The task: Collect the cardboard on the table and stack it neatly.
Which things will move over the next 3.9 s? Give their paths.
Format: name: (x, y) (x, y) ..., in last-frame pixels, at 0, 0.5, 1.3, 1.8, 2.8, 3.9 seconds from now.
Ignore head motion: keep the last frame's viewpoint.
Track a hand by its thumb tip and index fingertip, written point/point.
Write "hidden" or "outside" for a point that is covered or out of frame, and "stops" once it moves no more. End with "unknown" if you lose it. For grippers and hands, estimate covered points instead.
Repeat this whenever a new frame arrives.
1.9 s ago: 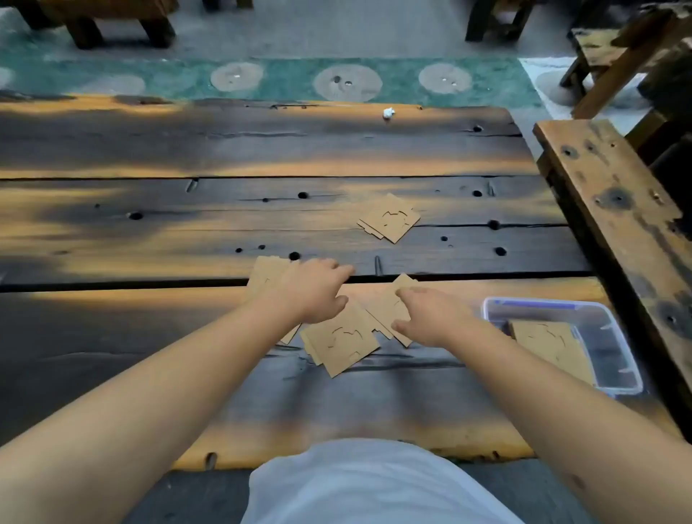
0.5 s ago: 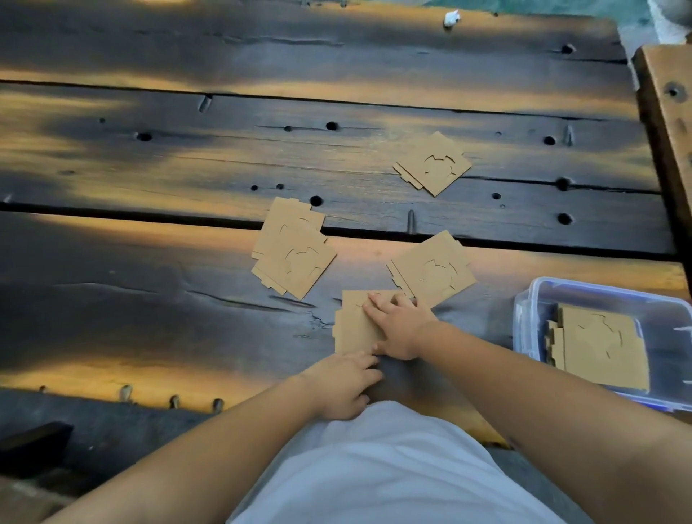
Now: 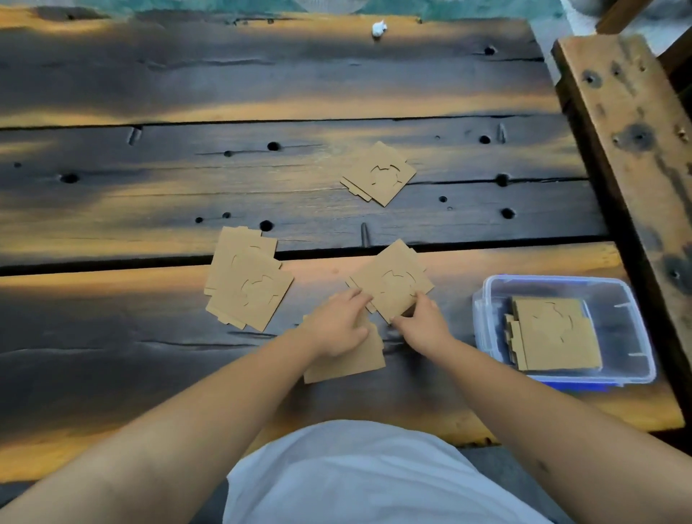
flat brown cardboard piece: (391, 280) (395, 273) (349, 309) (340, 344) (304, 359) (264, 297)
left hand: (369, 324)/(370, 291) (374, 279)/(362, 260) (313, 321)/(307, 309) (304, 366)/(303, 363) (261, 380)/(276, 370) (231, 287)/(231, 274)
right hand: (393, 319)/(403, 304) (402, 292)/(415, 279) (378, 327)/(374, 308) (372, 354)/(376, 339) (333, 360)/(338, 352) (273, 308)/(279, 307)

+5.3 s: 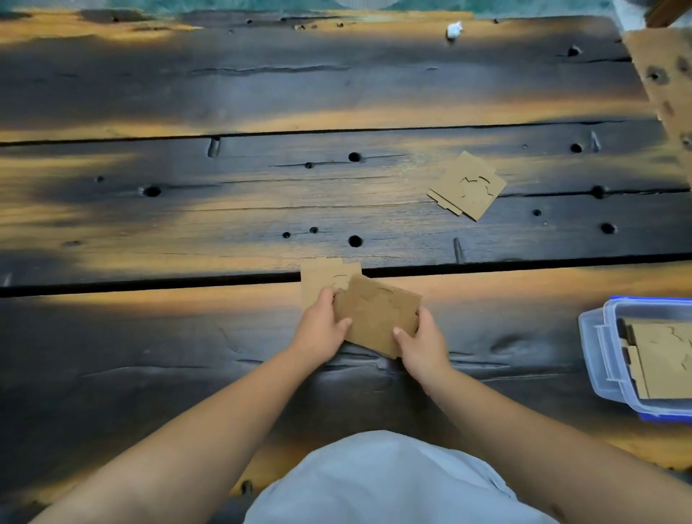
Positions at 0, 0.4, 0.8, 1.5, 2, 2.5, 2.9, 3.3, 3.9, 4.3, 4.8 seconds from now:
flat brown cardboard piece: (377, 314) (391, 332) (377, 312) (338, 308) (351, 312) (401, 298) (460, 247) (475, 215) (462, 193) (458, 209) (448, 242)
left hand: (350, 319)/(341, 296) (364, 336)/(359, 329) (346, 305)/(340, 282) (328, 282)/(339, 263) (322, 308)/(317, 290) (372, 299)/(366, 282) (428, 244)/(418, 227) (451, 193)/(451, 176) (465, 173)/(473, 161) (447, 193)/(437, 180) (429, 252)/(417, 228)
right hand: (394, 326)/(404, 312) (414, 338)/(421, 333) (388, 329)/(397, 313) (327, 328)/(339, 328) (365, 320)/(387, 313) (422, 308)/(430, 293) (479, 260)/(490, 249) (478, 227)/(488, 230) (457, 200)/(463, 205) (464, 216)/(477, 219) (470, 250)/(476, 226)

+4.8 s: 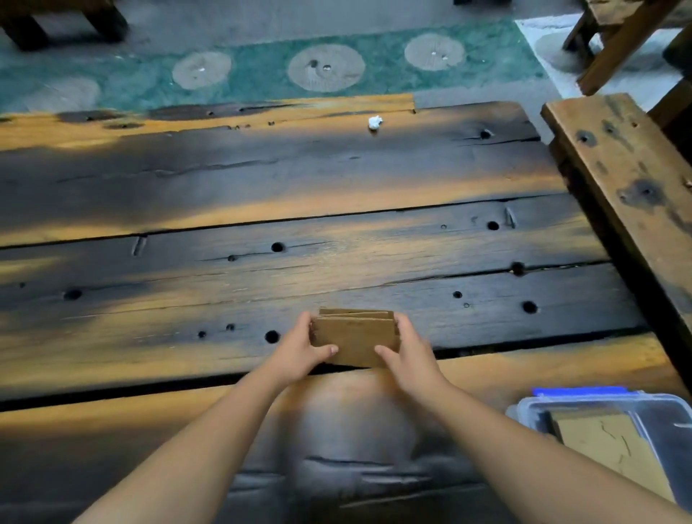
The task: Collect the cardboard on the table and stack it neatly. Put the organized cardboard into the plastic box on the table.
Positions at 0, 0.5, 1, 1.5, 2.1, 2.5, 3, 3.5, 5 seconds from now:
flat brown cardboard piece: (355, 339) (371, 464) (383, 474) (382, 463) (429, 490) outside (636, 485) (642, 468) (624, 485)
left hand: (336, 351)/(325, 324) (345, 474)/(336, 452) (359, 488)/(345, 457) (354, 471)/(342, 449) (396, 488)/(382, 464) (501, 518)/(481, 485) (609, 498)/(584, 454) (647, 498)/(592, 447) (610, 471)/(568, 451)
right hand: (375, 349)/(383, 320) (396, 462)/(399, 428) (404, 475)/(413, 433) (404, 464)/(408, 437) (454, 485)/(460, 458) outside/(566, 503) (658, 487)/(664, 462) (678, 471)/(668, 453) (624, 434)/(636, 430)

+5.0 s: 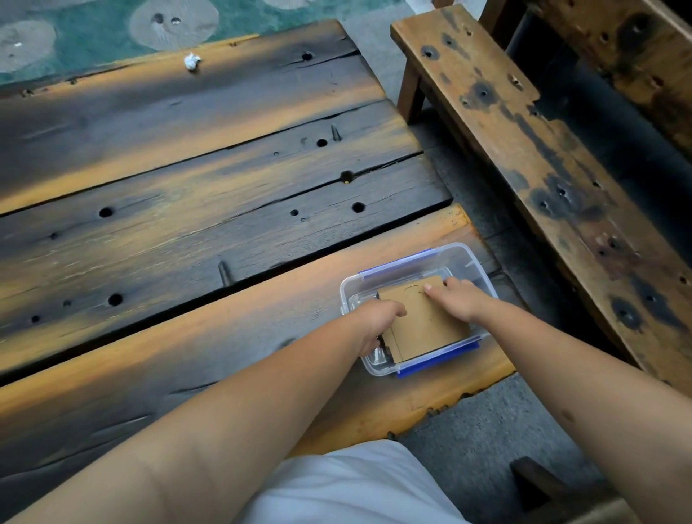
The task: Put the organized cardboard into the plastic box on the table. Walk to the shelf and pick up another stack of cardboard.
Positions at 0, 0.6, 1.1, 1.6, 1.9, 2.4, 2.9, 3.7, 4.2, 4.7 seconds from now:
left hand: (403, 310)/(387, 310) (407, 314)/(389, 249) (383, 383)/(386, 285) outside/(543, 458) outside unknown
right hand: (424, 283)/(445, 280) (417, 298)/(447, 252) (386, 393)/(466, 309) outside outside unknown

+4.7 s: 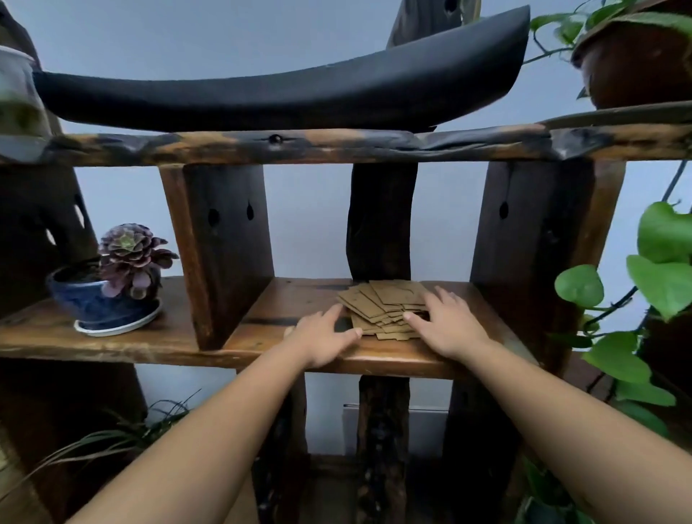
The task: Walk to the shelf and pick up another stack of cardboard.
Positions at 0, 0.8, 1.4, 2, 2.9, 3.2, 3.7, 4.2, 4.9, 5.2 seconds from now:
stack of brown cardboard: (385, 308) (382, 304) (380, 277) (389, 290) (390, 289) (391, 288) (391, 289) (390, 290) (386, 349) (383, 391)
left hand: (363, 328)/(342, 302) (378, 285)/(345, 273) (373, 264)/(399, 224) (384, 285)/(390, 238) (376, 283)/(357, 248) (377, 293)/(365, 265) (378, 296)/(364, 264) (368, 297)/(361, 284) (355, 357)/(346, 338) (351, 406)/(340, 377)
right hand: (406, 312)/(421, 291) (399, 292)/(398, 297) (404, 283)/(444, 252) (401, 298)/(421, 263) (404, 295)/(421, 269) (396, 301)/(418, 261) (395, 296)/(416, 264) (403, 300)/(421, 276) (410, 364)/(417, 336) (411, 410)/(417, 373)

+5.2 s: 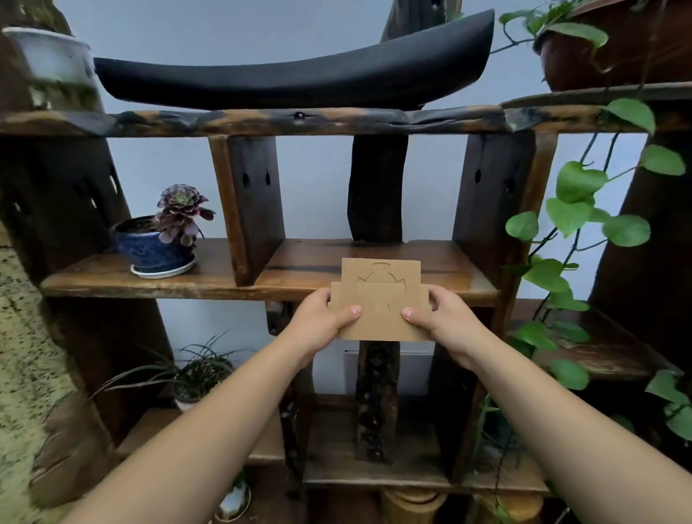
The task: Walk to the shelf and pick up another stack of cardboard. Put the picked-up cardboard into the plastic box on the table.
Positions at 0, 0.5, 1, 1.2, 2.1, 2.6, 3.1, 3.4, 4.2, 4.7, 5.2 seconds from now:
stack of brown cardboard: (381, 300) (324, 343) (81, 496) outside hidden hidden hidden hidden hidden hidden hidden
left hand: (359, 306)/(350, 293) (305, 357)/(289, 346) outside outside unknown
right hand: (400, 310)/(405, 290) (344, 346)/(348, 325) (124, 481)/(129, 445) outside unknown

